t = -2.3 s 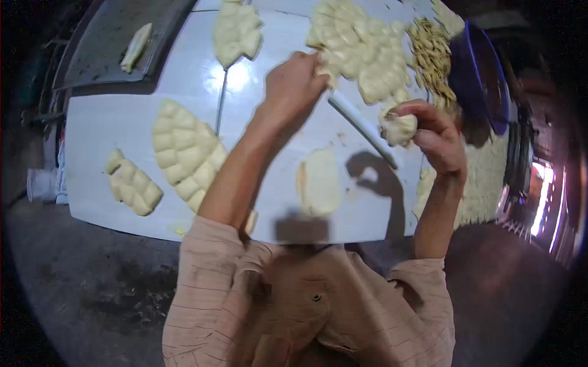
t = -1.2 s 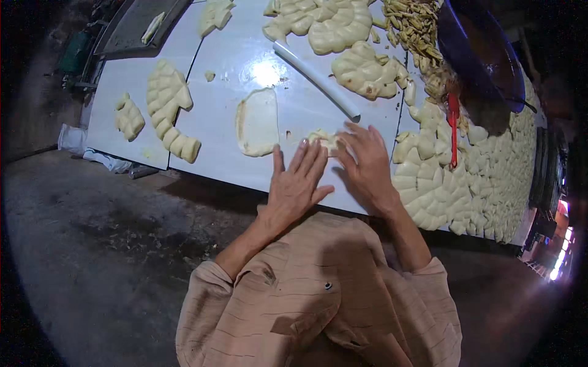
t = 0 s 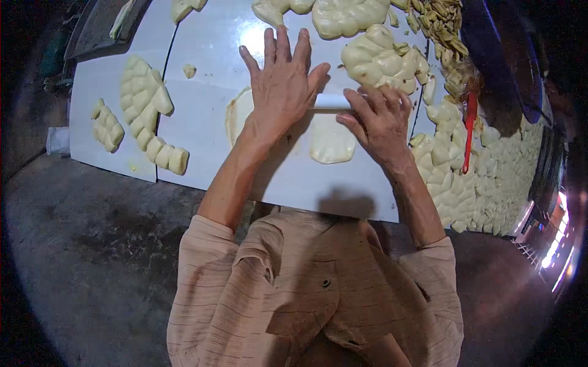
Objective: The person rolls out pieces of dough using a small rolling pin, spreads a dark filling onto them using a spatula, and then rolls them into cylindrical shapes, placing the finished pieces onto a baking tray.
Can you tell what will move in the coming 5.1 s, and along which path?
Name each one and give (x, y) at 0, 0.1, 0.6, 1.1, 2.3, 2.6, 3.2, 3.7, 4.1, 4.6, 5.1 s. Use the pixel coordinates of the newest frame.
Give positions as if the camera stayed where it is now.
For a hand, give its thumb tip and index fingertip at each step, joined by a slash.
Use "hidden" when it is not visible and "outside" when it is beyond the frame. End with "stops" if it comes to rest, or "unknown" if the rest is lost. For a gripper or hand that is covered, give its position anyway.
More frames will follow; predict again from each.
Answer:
white rolling pin: (329, 101) (330, 106) (331, 168) (332, 141) (399, 88) stops
red spatula: (470, 128) (470, 128) (470, 128) (470, 128) (470, 128) (470, 128) (470, 128) (465, 122) (520, 119) (491, 62) (502, 73)
left hand: (321, 63)/(300, 28) (321, 76)/(301, 39) (327, 173)/(309, 135) (322, 136)/(301, 100) (335, 124)/(325, 82) (333, 130)/(314, 85) (269, 121)/(239, 77) (241, 138)/(213, 111) (223, 148)/(195, 134) (211, 154)/(184, 144) (212, 153)/(183, 146)
right hand: (341, 118)/(348, 91) (345, 127)/(351, 102) (347, 179)/(347, 153) (349, 138)/(353, 110) (325, 128)/(338, 83) (321, 135)/(336, 85) (260, 132)/(266, 92) (462, 123)/(468, 123) (519, 126)/(523, 118) (490, 63)/(487, 55) (504, 71)/(495, 65)

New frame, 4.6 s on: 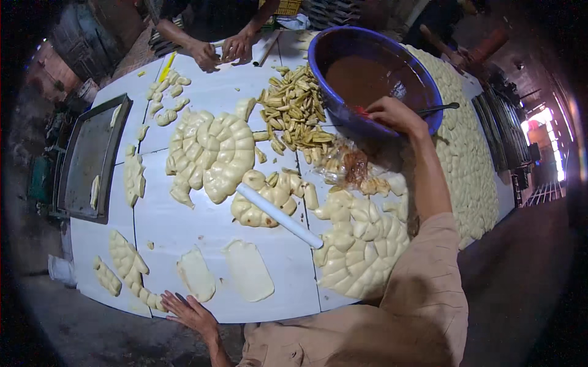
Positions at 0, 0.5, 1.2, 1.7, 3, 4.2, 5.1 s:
red spatula: (369, 115) (382, 117) (324, 221) (285, 271) (287, 278) (375, 118) (393, 124)
left hand: (186, 295)/(166, 290) (186, 294)/(165, 291) (192, 290)/(163, 289) (202, 289)/(170, 287) (206, 291)/(179, 283) (188, 295)/(164, 294) (188, 297)/(164, 298)
right hand: (369, 117)/(366, 110) (382, 114)/(377, 113) (330, 218)/(323, 210) (293, 271)/(290, 261) (298, 288)/(291, 277) (377, 118)/(378, 110) (390, 118)/(383, 116)

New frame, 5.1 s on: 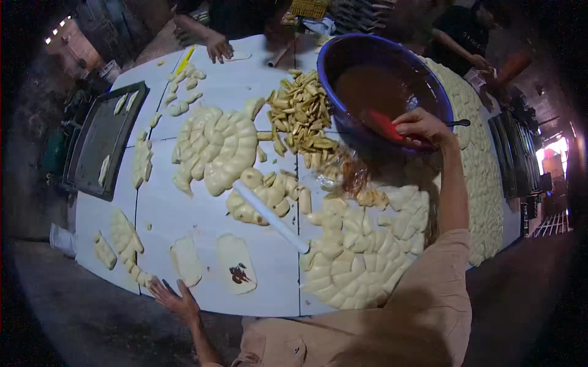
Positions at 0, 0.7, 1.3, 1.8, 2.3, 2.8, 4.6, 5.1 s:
red spatula: (398, 134) (272, 265) (234, 263) (222, 260) (213, 263) (270, 225) (374, 182) (374, 182)
left hand: (178, 279)/(154, 276) (190, 275)/(163, 269) (202, 280)/(176, 267) (218, 278)/(198, 257) (219, 289)/(199, 266) (209, 287)/(189, 268) (198, 293)/(189, 277) (199, 290)/(187, 273)
right hand: (396, 127)/(390, 125) (277, 269)/(276, 258) (234, 266)/(236, 255) (223, 264)/(229, 255) (214, 269)/(217, 259) (271, 227)/(273, 216) (309, 124)/(322, 121) (279, 203)/(287, 191)

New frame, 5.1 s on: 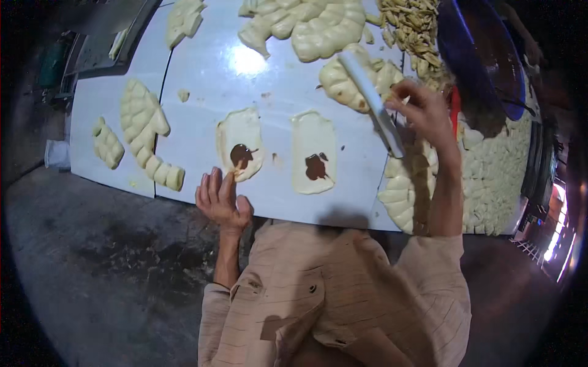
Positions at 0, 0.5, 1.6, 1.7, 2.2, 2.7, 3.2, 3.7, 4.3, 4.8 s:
pale dough piece: (313, 152) (313, 152) (313, 157) (313, 156) (314, 152) (312, 145) (310, 137) (313, 134) (311, 128) (311, 126)
banana slice: (390, 101) (316, 175) hidden hidden hidden hidden hidden hidden hidden hidden
left hand: (238, 193)/(227, 170) (246, 188)/(232, 171) (295, 172)/(297, 160) (306, 177)/(306, 164) (300, 166)/(292, 153) (300, 163)/(297, 151) (294, 146)/(290, 137) (309, 156)/(296, 111) (287, 135)/(286, 127) (303, 138)/(306, 125)
right hand: (387, 101)/(392, 92) (319, 175)/(321, 171) (336, 169)/(332, 158) (332, 173)/(328, 158) (333, 151)/(339, 138) (325, 167)/(322, 148) (330, 137)/(333, 134) (321, 153)/(321, 111) (336, 128)/(337, 117) (329, 140)/(326, 123)

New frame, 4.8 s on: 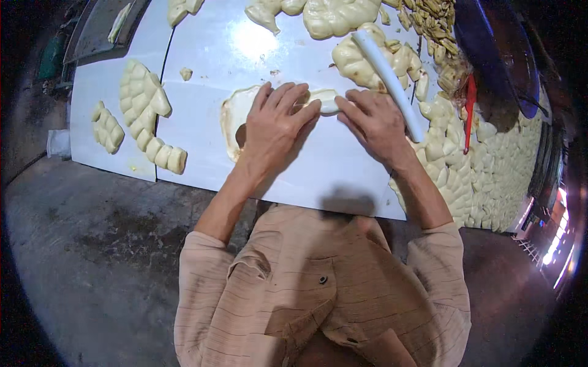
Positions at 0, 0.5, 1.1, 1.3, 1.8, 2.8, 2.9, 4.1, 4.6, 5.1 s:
pale dough piece: (324, 103) (323, 94) (349, 139) (354, 137) (350, 139) stops
dough piece with brown-stained edge: (239, 121) (239, 121) (239, 121) (239, 121) (239, 121) (239, 121) (239, 121) (246, 128) (246, 119) (250, 116)
banana slice: hidden hidden hidden hidden hidden (441, 31) (406, 47) (255, 139) hidden hidden
left hand: (314, 116)/(318, 102) (306, 96)/(307, 78) (326, 145)/(332, 128) (325, 148)/(332, 125) (270, 168)/(263, 150) (213, 157)/(208, 145) (228, 166)/(222, 151) (244, 157)/(241, 150) (238, 140)/(237, 121) (236, 136)/(233, 124)
right hand: (343, 119)/(340, 100) (339, 101)/(338, 81) (357, 143)/(357, 133) (377, 103)/(378, 94) (394, 20)/(401, 20) (437, 29)/(443, 28) (405, 43)/(408, 40) (273, 155)/(274, 145) (275, 136)/(274, 120) (278, 119)/(290, 113)

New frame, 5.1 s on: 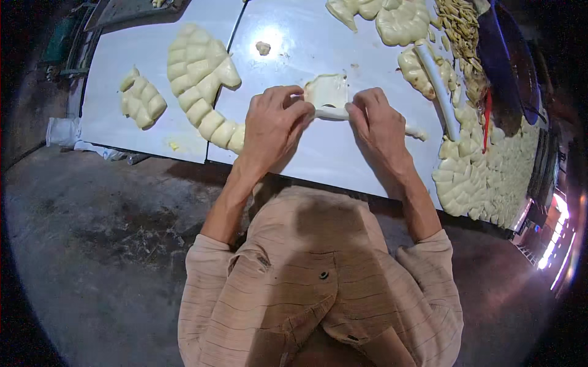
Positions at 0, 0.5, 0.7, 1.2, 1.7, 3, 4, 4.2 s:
dough piece with brown-stained edge: (329, 101) (331, 99) (327, 100) (325, 96) (328, 97) (325, 86) (324, 71) (328, 70)
left hand: (310, 119)/(309, 107) (313, 114)/(314, 85) (324, 121)/(319, 67) (322, 122)/(321, 63) (308, 124)/(315, 92) (304, 93)/(304, 82) (305, 72)/(309, 58) (311, 76)/(312, 62)
right hand: (348, 109)/(356, 105) (348, 109)/(349, 83) (334, 115)/(337, 74) (332, 105)/(335, 64) (345, 128)/(344, 98) (346, 97)/(342, 77) (342, 78)/(342, 61) (345, 77)/(343, 66)

